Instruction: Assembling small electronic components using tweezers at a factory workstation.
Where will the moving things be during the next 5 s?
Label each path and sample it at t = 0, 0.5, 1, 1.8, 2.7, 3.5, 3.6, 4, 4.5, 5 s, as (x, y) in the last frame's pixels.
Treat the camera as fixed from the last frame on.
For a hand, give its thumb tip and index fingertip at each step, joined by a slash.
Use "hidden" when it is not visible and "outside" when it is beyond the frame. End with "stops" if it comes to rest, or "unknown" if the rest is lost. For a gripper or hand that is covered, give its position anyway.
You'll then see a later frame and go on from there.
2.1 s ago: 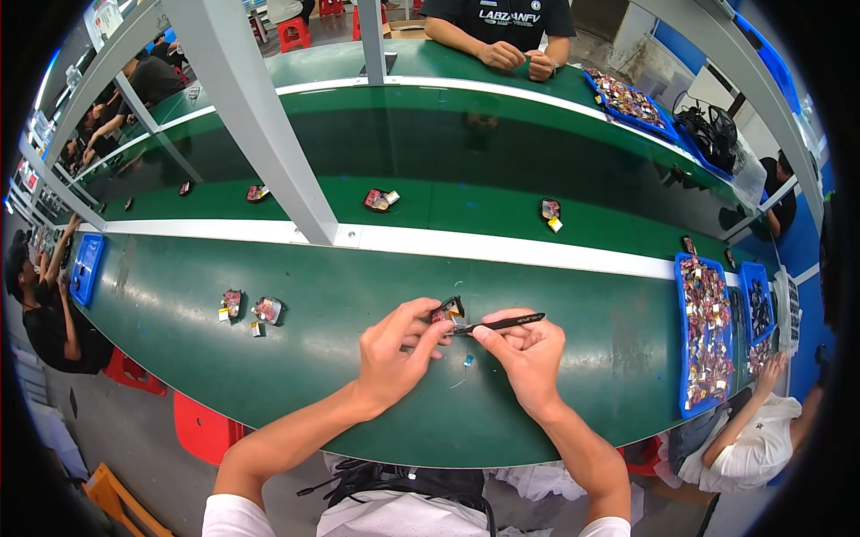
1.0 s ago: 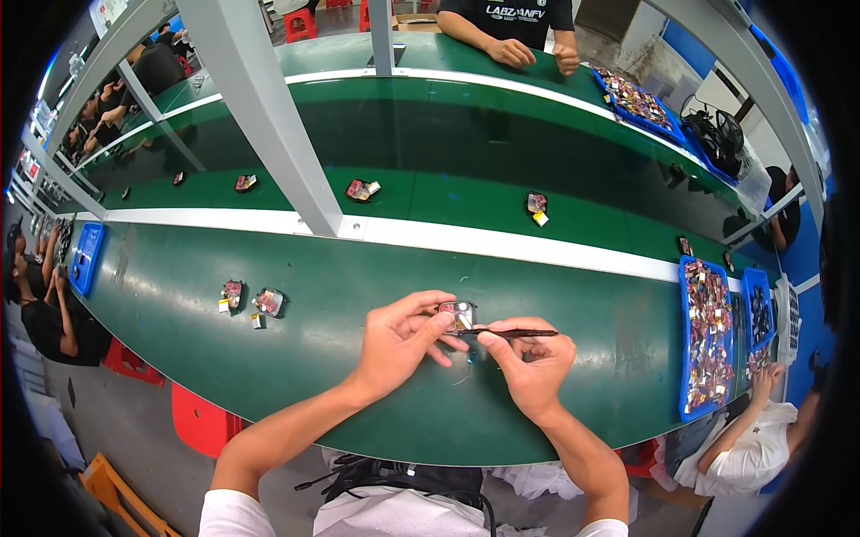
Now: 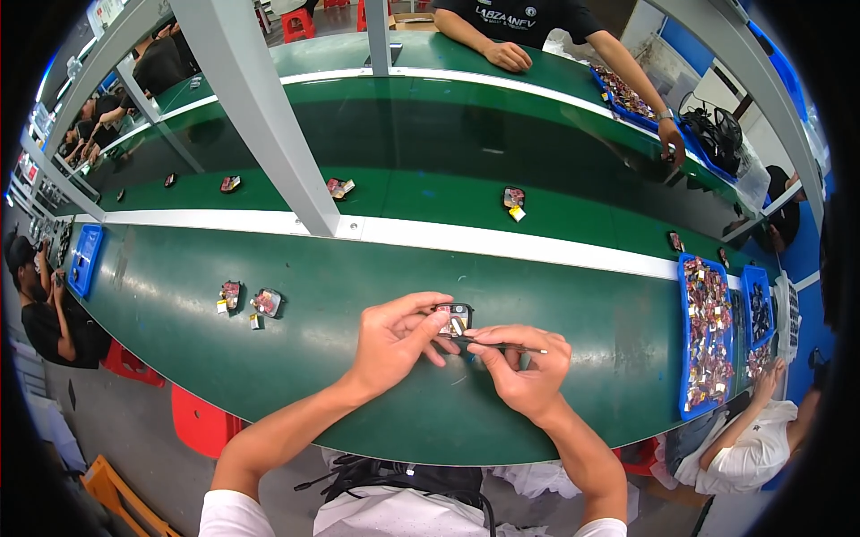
black tweezers: (503, 345) (496, 351) (500, 349) (531, 323) (498, 339) (505, 320) (505, 320) (504, 320) (511, 316) (516, 335)
small black circuit module with battery: (456, 320) (459, 321) (463, 325) (403, 185) (363, 180) stops
small black circuit module with battery: (513, 199) (513, 199) (513, 199) (513, 199) (474, 198) (470, 329) (467, 327) (468, 327) (479, 324) (493, 327)
left hand: (442, 315)/(450, 299) (444, 316)/(453, 299) (448, 326)/(456, 304) (397, 186)/(394, 179) (453, 189)/(445, 182) (447, 305)/(447, 295) (448, 309)/(447, 299) (450, 309)/(451, 297) (454, 316)/(458, 300) (451, 309)/(460, 299)
right hand: (477, 345)/(483, 336) (476, 347)/(482, 346) (480, 348)/(483, 343) (507, 316)/(516, 313) (482, 334)/(489, 329) (483, 326)/(493, 317) unknown

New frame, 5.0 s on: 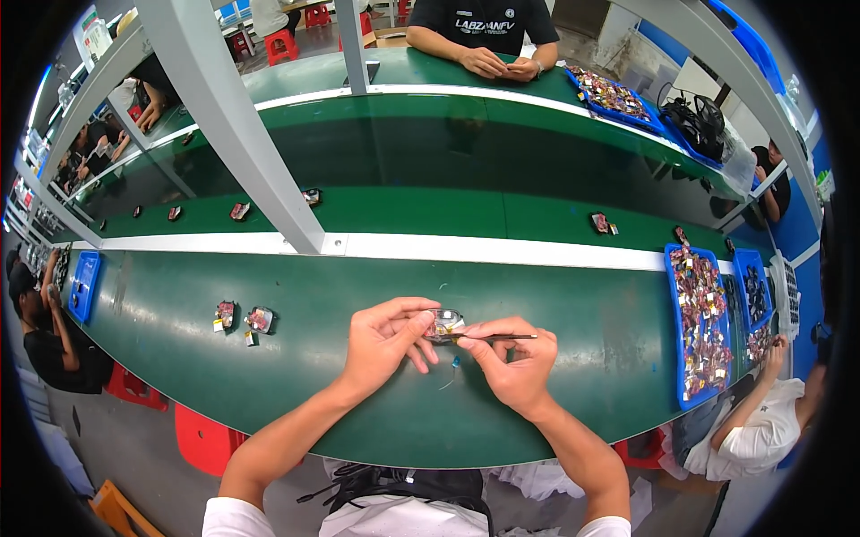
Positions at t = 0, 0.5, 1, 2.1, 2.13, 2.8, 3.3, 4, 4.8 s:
black tweezers: (493, 337) (490, 337) (487, 334) (478, 345) (483, 339) (466, 347) (468, 344) (496, 312) (501, 308)
small black circuit module with battery: (446, 326) (444, 326) (441, 321) (437, 304) (433, 284) (371, 189) stops
small black circuit module with battery: (601, 223) (601, 223) (601, 223) (601, 223) (601, 223) (601, 223) (562, 225) (440, 318) (455, 320)
left hand: (427, 316)/(437, 306) (430, 324)/(438, 305) (427, 322)/(434, 303) (424, 297)/(423, 290) (421, 274)/(420, 269) (543, 209)/(537, 202) (513, 213)/(505, 214) (437, 296)/(435, 289) (443, 306)/(444, 296)
right hand: (464, 338)/(472, 331) (464, 338)/(472, 331) (464, 339)/(474, 326) (459, 341)/(463, 336) (464, 337)/(469, 332) (452, 342)/(459, 337) (449, 344)/(458, 338) (476, 313)/(484, 307) (480, 311)/(488, 304)

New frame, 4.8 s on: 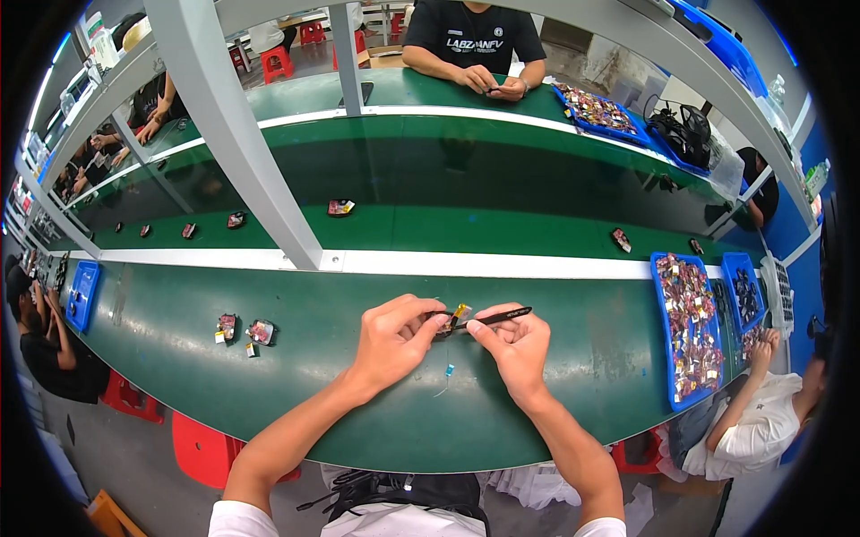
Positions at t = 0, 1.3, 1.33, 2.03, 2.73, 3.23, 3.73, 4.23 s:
black tweezers: (492, 318) (491, 331) (491, 331) (486, 339) (506, 319) (493, 329) (492, 329) (475, 325)
small black circuit module with battery: (447, 322) (448, 324) (448, 324) (445, 323) (449, 232) (417, 211) stops
small black circuit module with battery: (261, 332) (261, 332) (261, 332) (261, 332) (261, 332) (261, 333) (261, 334) (334, 303)
left hand: (437, 318)/(438, 308) (438, 317)/(447, 305) (438, 318)/(447, 306) (437, 318)/(443, 305) (450, 232)/(448, 229) (351, 324)/(351, 319) (263, 342)/(264, 320) (343, 308)/(345, 287)
right hand: (472, 322)/(479, 315) (468, 333)/(473, 326) (468, 333)/(474, 326) (464, 339)/(472, 330) (485, 319)/(493, 312) (476, 328)/(483, 320) (469, 330)/(475, 319) (461, 327)/(467, 315)

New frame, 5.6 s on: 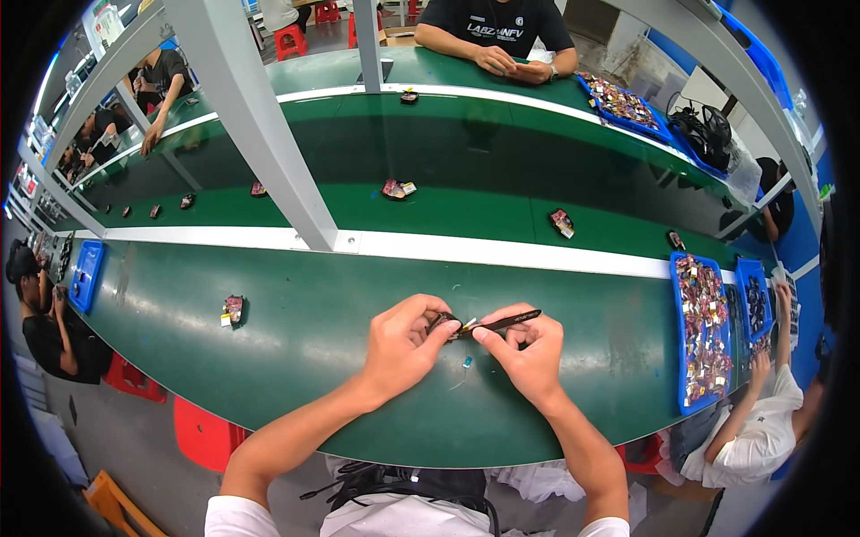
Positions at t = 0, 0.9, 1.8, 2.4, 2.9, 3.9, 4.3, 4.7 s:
left hand: (452, 322)/(445, 310) (448, 315)/(458, 300) (448, 319)/(461, 309) (446, 311)/(456, 302) (445, 310)/(456, 301) (448, 317)/(464, 306) stops

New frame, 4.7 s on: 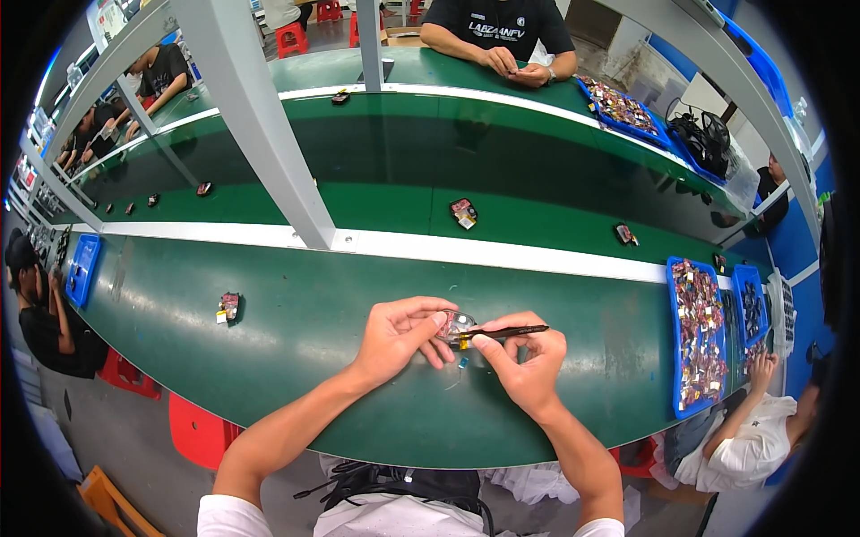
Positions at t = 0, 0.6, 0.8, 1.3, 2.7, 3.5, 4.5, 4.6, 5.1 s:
small black circuit module with battery: (458, 328) (454, 323) (453, 322) (456, 326) (411, 208) stops
small black circuit module with battery: (464, 212) (464, 212) (464, 212) (464, 212) hidden (422, 294) (445, 327) stops
left hand: (442, 317)/(456, 310) (437, 311)/(451, 303) (437, 311)/(452, 302) (440, 315)/(453, 305) (442, 190)/(428, 186) (408, 278)/(407, 274) (437, 323)/(438, 306) (438, 324)/(440, 307) (434, 315)/(445, 306)

